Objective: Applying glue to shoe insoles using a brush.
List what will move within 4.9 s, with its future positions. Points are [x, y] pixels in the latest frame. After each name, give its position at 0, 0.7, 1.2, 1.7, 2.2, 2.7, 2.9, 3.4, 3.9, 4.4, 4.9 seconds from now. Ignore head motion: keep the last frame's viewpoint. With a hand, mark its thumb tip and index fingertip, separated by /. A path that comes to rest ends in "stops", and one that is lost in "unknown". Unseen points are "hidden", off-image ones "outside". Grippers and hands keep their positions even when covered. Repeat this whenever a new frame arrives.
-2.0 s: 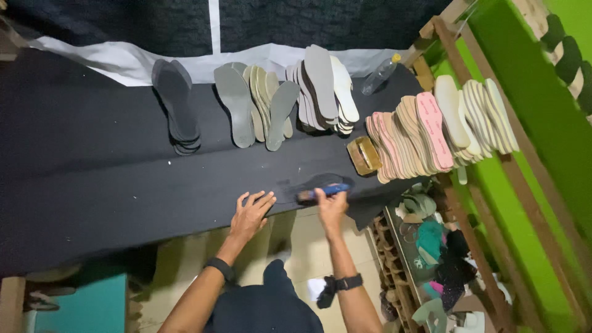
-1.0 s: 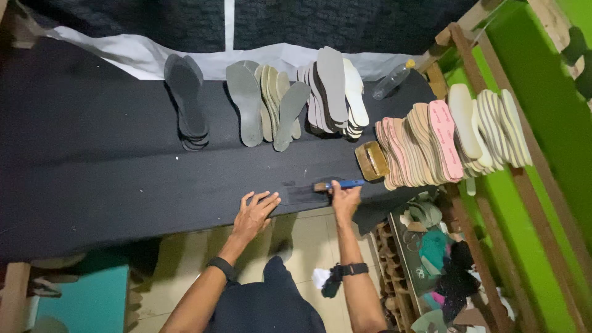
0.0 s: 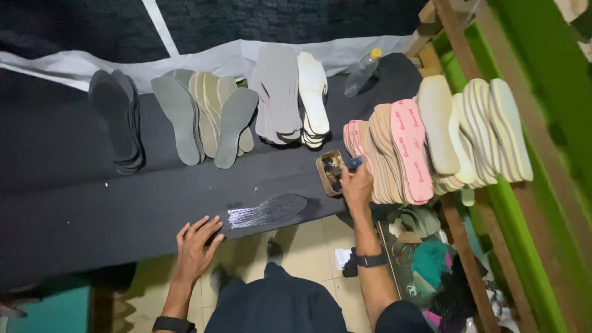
blue-handled glue brush: [348, 166] [247, 192] [211, 206] [211, 203] [210, 198] [212, 205] [215, 197] [216, 203] [215, 197] [221, 188] [218, 198]
left hand: [223, 239]/[220, 226] [232, 250]/[223, 233] [239, 250]/[228, 231] [241, 251]/[229, 237] stops
right hand: [342, 166]/[353, 163] [237, 194]/[243, 185] [209, 209]/[211, 201] [208, 207]/[212, 199] [204, 206]/[210, 198] [209, 206]/[212, 197] [209, 203]/[213, 195] [211, 206]/[215, 197] [209, 202]/[216, 194] [214, 192]/[221, 185] [213, 200]/[223, 194]

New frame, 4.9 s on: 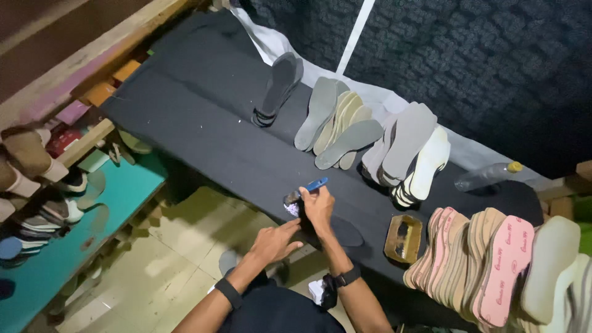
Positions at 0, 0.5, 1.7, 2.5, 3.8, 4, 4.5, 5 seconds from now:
blue-handled glue brush: [307, 190] [311, 188] [310, 202] [313, 211] [397, 240] [390, 229] [383, 219] [383, 219]
black insole: [313, 225] [313, 225] [313, 225] [313, 225] [294, 212] [293, 215] [290, 218] [299, 218]
left hand: [300, 245]/[297, 226] [293, 245]/[289, 226] [261, 232]/[270, 209] [258, 180]/[272, 166] [279, 183]/[283, 173] [296, 205]/[310, 180] [294, 213]/[315, 190] [279, 195]/[306, 179]
right hand: [304, 189]/[312, 189] [307, 185]/[314, 190] [297, 183]/[303, 191] [306, 185]/[310, 189] [405, 222]/[407, 229] [400, 218]/[405, 227] [409, 231]/[418, 234] [285, 207]/[295, 220]

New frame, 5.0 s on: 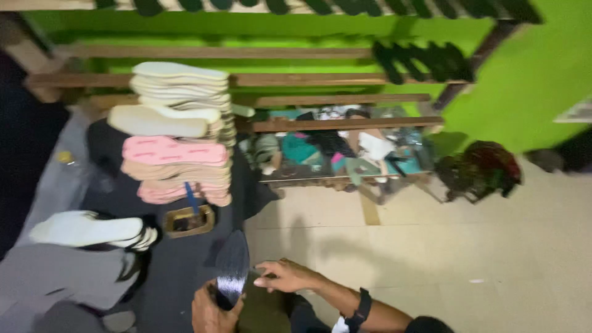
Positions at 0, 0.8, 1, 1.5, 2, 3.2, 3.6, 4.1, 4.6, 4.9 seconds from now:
black insole: [231, 271] [362, 226] [383, 195] [388, 134] [379, 100] [389, 83] [387, 66] [387, 66] hidden hidden
left hand: [243, 298]/[215, 283] [360, 227]/[358, 213] [382, 192]/[380, 182] [383, 133]/[378, 125] [364, 88]/[360, 91] [377, 83]/[370, 85] [372, 68]/[364, 66] [368, 150]/[365, 147] [358, 229]/[352, 229] outside
right hand: [257, 284]/[258, 270] [384, 226]/[380, 222] [405, 194]/[401, 186] [402, 152]/[404, 134] [390, 116]/[392, 93] [392, 101]/[391, 94] [390, 100]/[391, 82] [390, 139]/[389, 138] [353, 199]/[349, 198] [333, 286]/[328, 283]

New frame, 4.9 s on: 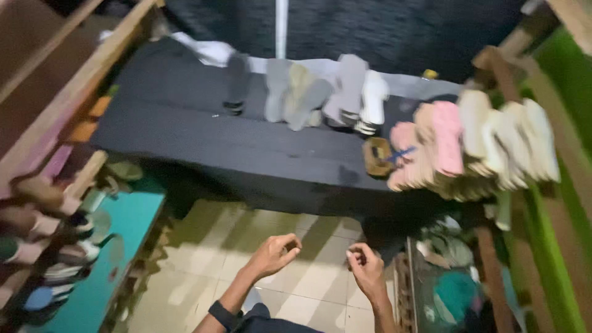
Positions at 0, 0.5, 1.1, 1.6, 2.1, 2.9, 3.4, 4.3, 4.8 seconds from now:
black insole: [236, 81] [236, 81] [236, 81] [239, 90] [248, 88] [268, 122] [318, 166] stops
left hand: [297, 251]/[296, 248] [183, 229]/[184, 228] [196, 107]/[197, 105] [204, 75]/[205, 71] [194, 65]/[195, 64] [251, 102]/[255, 87] [295, 148]/[307, 139] [309, 153]/[309, 137] [312, 150]/[313, 136]
right hand: [348, 254]/[350, 251] [236, 200]/[240, 196] [226, 82]/[228, 83] [220, 57]/[230, 57] [218, 59]/[236, 50] [258, 96]/[277, 98] [345, 160]/[346, 161] [397, 148]/[409, 150] [399, 127]/[403, 132]

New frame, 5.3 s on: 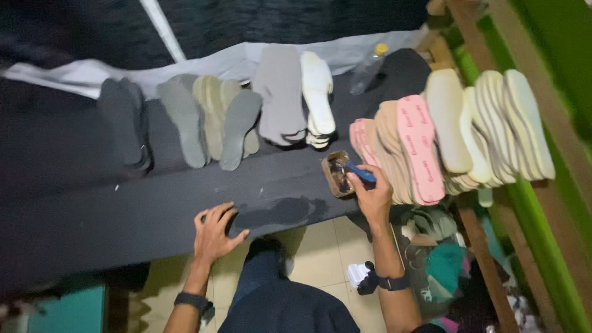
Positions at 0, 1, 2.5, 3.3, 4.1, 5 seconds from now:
blue-handled glue brush: [357, 172] [302, 200] [337, 206] [343, 208] [332, 208] [328, 209]
right hand: [352, 173]/[359, 166] [298, 201]/[302, 195] [336, 206]/[342, 202] [341, 208]/[347, 206] [329, 208]/[335, 204] [327, 209]/[332, 206]

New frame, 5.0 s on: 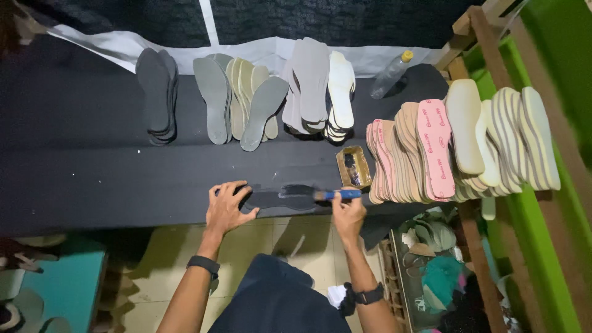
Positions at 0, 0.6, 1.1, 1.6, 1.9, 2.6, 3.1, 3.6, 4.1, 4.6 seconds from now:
blue-handled glue brush: [337, 195] [345, 196] [305, 196] [322, 195] [318, 200] [302, 198] [344, 199] [324, 201] [382, 181] [370, 161]
right hand: [338, 192]/[343, 189] [345, 194]/[351, 192] [304, 196]/[308, 191] [324, 193]/[329, 189] [318, 199]/[322, 194] [300, 197]/[305, 192] [343, 197]/[348, 193] [323, 200]/[327, 196] [378, 179]/[385, 175] [365, 162]/[373, 159]

